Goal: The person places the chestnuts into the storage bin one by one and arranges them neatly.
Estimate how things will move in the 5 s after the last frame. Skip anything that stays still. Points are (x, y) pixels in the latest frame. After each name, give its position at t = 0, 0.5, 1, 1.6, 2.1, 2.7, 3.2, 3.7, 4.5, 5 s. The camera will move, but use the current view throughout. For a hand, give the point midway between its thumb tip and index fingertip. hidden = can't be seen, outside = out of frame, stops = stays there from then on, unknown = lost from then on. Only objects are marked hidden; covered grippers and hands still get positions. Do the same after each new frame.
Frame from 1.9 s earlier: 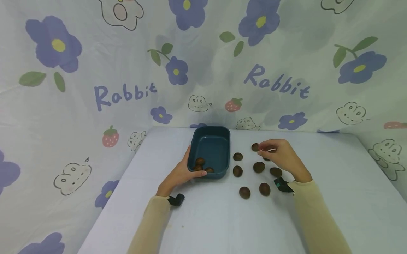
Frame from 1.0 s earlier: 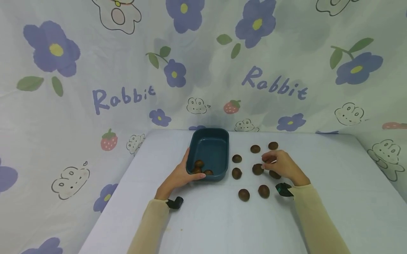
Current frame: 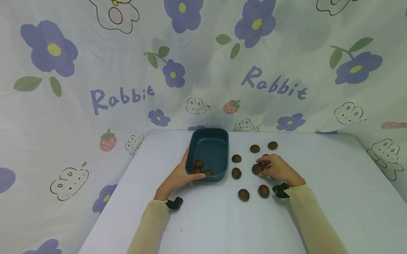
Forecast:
brown chestnut: (257, 169) (256, 168) (257, 165) (254, 163) (247, 159) (233, 155) (222, 156) (215, 158) (211, 162) (211, 163)
right hand: (252, 170) (251, 170) (252, 167) (249, 164) (243, 160) (228, 156) (216, 156) (208, 160) (204, 164) (204, 165)

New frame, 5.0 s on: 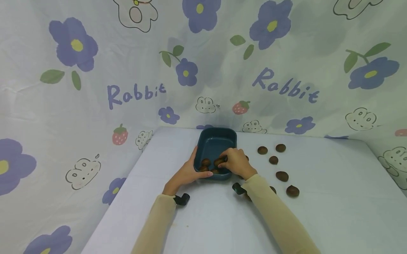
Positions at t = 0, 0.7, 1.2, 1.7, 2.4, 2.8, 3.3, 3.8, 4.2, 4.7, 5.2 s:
brown chestnut: (273, 160) (273, 160) (273, 160) (273, 160) (273, 160) (273, 160) (273, 160) (274, 160) (273, 160) (271, 157) (265, 153)
right hand: (212, 163) (212, 164) (212, 161) (233, 147) (270, 148) (273, 151) (270, 157) (268, 159) (266, 161) (264, 158) (259, 155)

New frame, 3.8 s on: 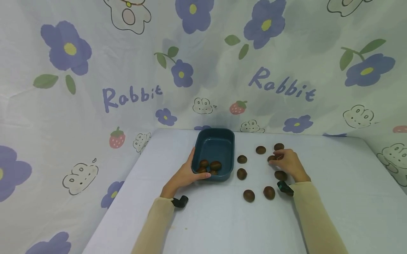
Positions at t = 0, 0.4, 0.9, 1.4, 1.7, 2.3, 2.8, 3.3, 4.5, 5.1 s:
brown chestnut: (272, 159) (271, 160) (268, 157) (263, 153) (259, 152) (249, 148) (237, 148) (229, 151) (222, 157) (221, 159)
right hand: (267, 159) (265, 160) (262, 158) (257, 155) (253, 153) (243, 149) (232, 150) (221, 152) (214, 158) (214, 159)

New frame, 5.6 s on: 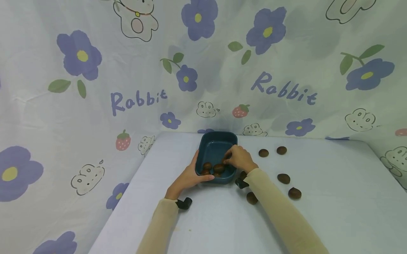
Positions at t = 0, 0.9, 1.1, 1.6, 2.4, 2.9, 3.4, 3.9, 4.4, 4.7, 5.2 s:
brown chestnut: (284, 179) (284, 179) (284, 179) (284, 179) (283, 177) (282, 173) (281, 165) (274, 159) (265, 150) (258, 144) (246, 141)
right hand: (217, 160) (256, 146) (267, 147) (274, 163) (280, 179) (278, 176) (276, 166) (270, 159) (262, 149) (254, 143) (243, 141)

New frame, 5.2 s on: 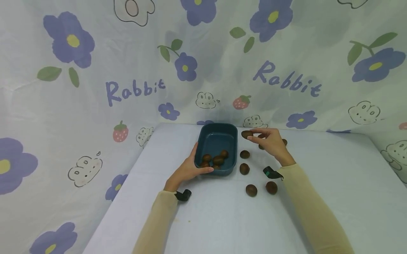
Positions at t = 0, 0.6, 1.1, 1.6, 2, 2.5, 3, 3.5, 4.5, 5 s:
brown chestnut: (247, 134) (232, 138) (224, 142) (223, 143) (224, 144) (224, 146) (223, 149) (222, 153) stops
right hand: (243, 134) (227, 138) (218, 142) (217, 143) (217, 144) (218, 146) (217, 149) (215, 152) (243, 137) (246, 145)

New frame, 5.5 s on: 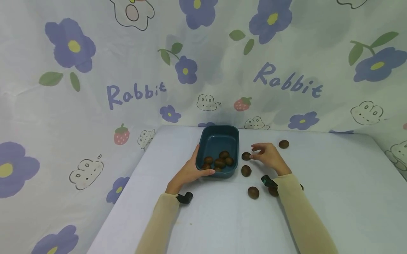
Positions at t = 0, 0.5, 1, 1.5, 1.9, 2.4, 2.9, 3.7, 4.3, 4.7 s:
brown chestnut: (246, 156) (246, 156) (246, 157) (245, 157) (246, 155) (246, 152) (245, 147) (239, 141) (231, 143) (228, 145)
right hand: (245, 152) (242, 155) (241, 157) (240, 158) (241, 156) (242, 153) (241, 148) (234, 141) (226, 143) (222, 146)

